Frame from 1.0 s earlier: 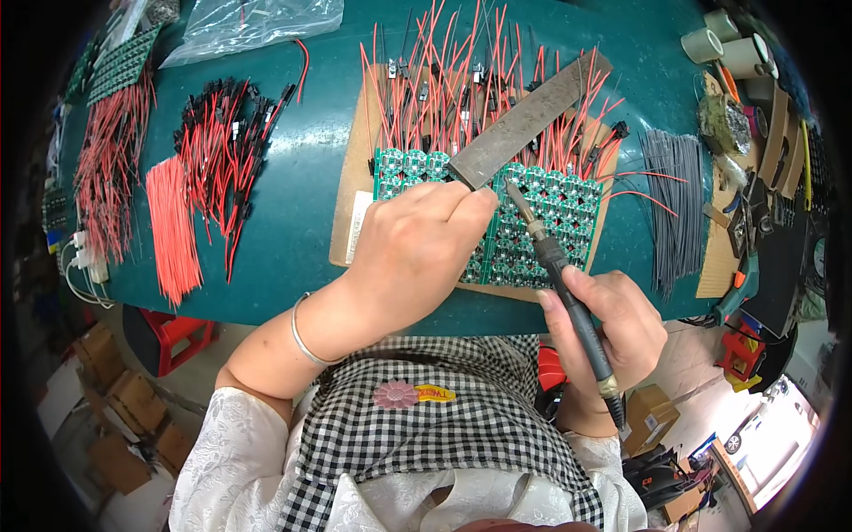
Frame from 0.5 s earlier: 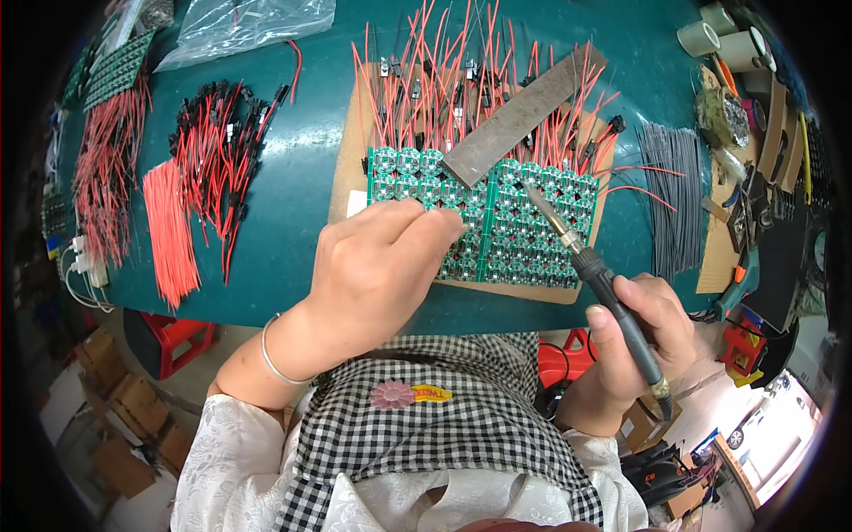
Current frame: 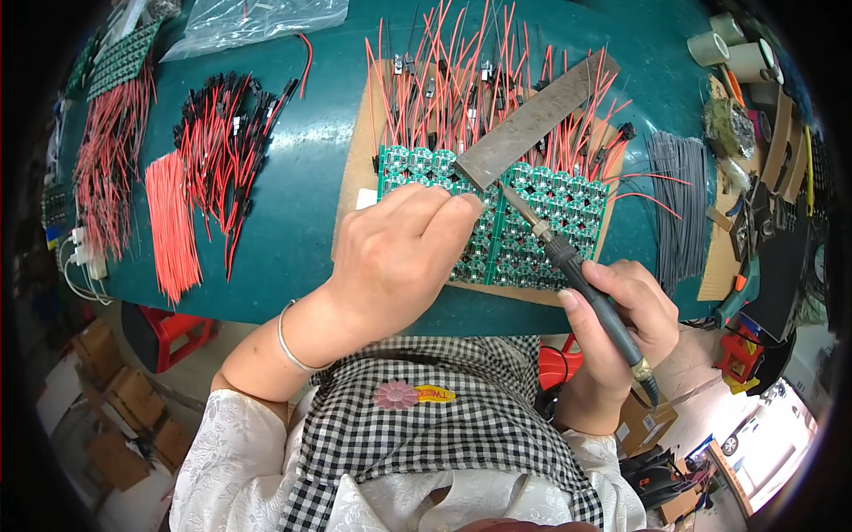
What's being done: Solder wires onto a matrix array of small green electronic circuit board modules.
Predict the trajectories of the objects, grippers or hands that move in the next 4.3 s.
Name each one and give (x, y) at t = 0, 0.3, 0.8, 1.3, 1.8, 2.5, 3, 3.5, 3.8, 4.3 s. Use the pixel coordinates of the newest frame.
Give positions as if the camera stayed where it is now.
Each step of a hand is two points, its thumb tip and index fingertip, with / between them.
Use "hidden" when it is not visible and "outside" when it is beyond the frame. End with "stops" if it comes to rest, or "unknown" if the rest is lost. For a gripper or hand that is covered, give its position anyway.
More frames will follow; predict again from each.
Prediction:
soldering iron with black handle: (576, 273) (574, 271) (585, 261) (604, 269) (576, 296) (589, 288) (603, 310) (570, 317) (571, 318) (588, 305)
thin solder wire: (485, 197) (484, 196) (487, 195) (488, 219) (474, 230) (479, 224) (462, 244) (471, 250) stops
left hand: (458, 217)/(470, 203) (459, 216)/(469, 206) (469, 213)/(471, 211) (469, 225)/(465, 230) (450, 239)/(453, 234) (455, 233)/(459, 227) (448, 247)/(446, 246) (449, 254)/(450, 252) stops
right hand: (561, 291)/(587, 264) (558, 287)/(583, 259) (574, 279)/(596, 249) (593, 288)/(618, 256) (560, 312)/(584, 288) (572, 303)/(594, 274) (587, 330)/(617, 303) (552, 332)/(578, 310) (557, 332)/(581, 307) (572, 322)/(593, 292)

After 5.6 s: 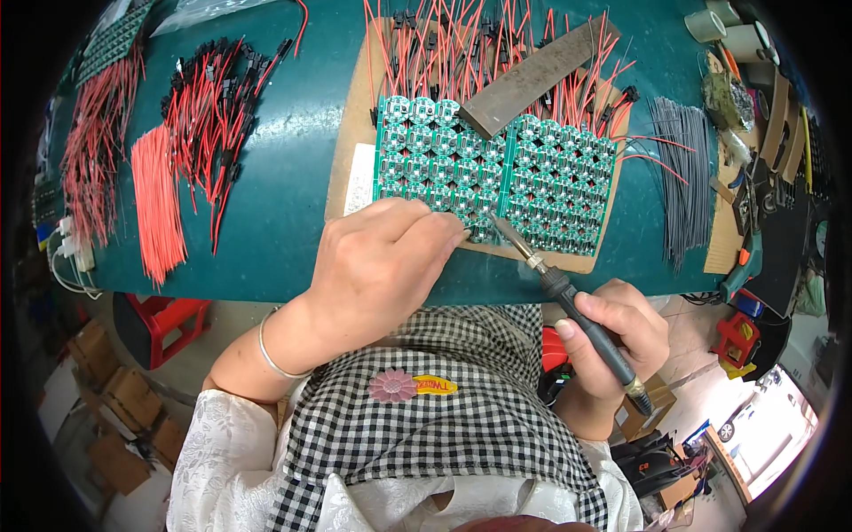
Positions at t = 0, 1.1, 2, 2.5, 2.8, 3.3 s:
soldering iron with black handle: (572, 303) (574, 334) (575, 318) (574, 344) (541, 340) (527, 333)
thin solder wire: (471, 229) (461, 252) (474, 247) (454, 260) (454, 250) (456, 249)
left hand: (446, 236)/(450, 230) (436, 258)/(437, 264) (454, 252)/(456, 248) (434, 263)/(426, 271) (430, 260)/(434, 256) (433, 260)/(435, 254)
right hand: (556, 322)/(581, 296) (557, 349)/(583, 329) (559, 336)/(580, 313) (560, 359)/(588, 347) (525, 351)/(552, 343) (511, 346)/(532, 340)

